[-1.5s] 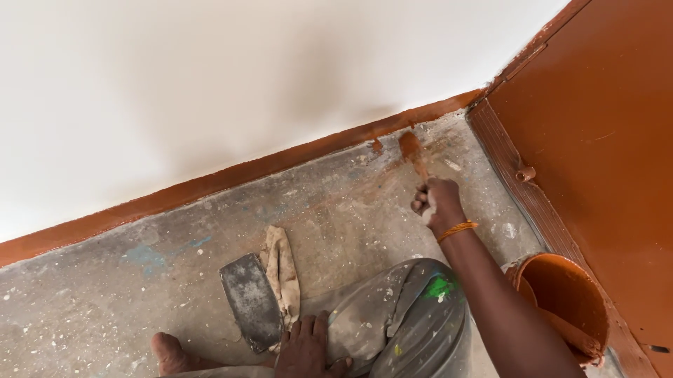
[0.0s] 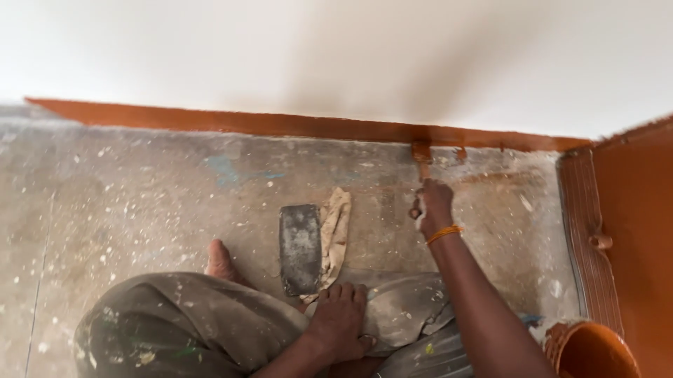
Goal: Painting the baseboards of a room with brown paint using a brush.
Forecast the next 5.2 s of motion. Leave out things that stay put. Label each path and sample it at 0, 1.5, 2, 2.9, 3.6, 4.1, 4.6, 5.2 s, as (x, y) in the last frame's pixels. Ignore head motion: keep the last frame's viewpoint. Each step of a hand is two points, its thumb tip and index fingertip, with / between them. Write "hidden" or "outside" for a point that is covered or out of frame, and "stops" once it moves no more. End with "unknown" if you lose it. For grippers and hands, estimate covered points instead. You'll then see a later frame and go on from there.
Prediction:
wooden-handled paintbrush: (424, 169) (356, 159) (446, 160) (333, 170) (317, 160) (277, 160) (432, 162) (462, 152)
left hand: (372, 343)/(358, 288) (368, 337)/(355, 287) (363, 333)/(352, 285) (392, 328)/(389, 308) (412, 339)/(407, 333) (393, 360)/(393, 349) (386, 359)/(392, 349) (426, 361)/(413, 333)
right hand: (424, 182)/(418, 181) (377, 182)/(381, 182) (449, 177)/(446, 178) (347, 190)/(353, 176) (332, 179)/(337, 174) (301, 177)/(315, 178) (440, 176)/(442, 173) (482, 170)/(482, 161)

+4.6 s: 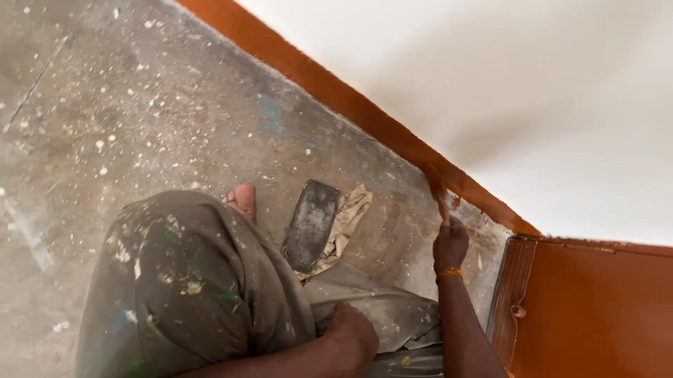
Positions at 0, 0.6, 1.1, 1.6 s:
wooden-handled paintbrush: (442, 205) (463, 208) (532, 265) (519, 266)
left hand: (349, 359)/(353, 352) (379, 371)/(372, 343) (385, 361)/(368, 339) (412, 357)/(396, 348)
right hand: (445, 219)/(444, 217) (473, 229)/(474, 222) (525, 269)/(520, 266) (528, 289)/(522, 285)

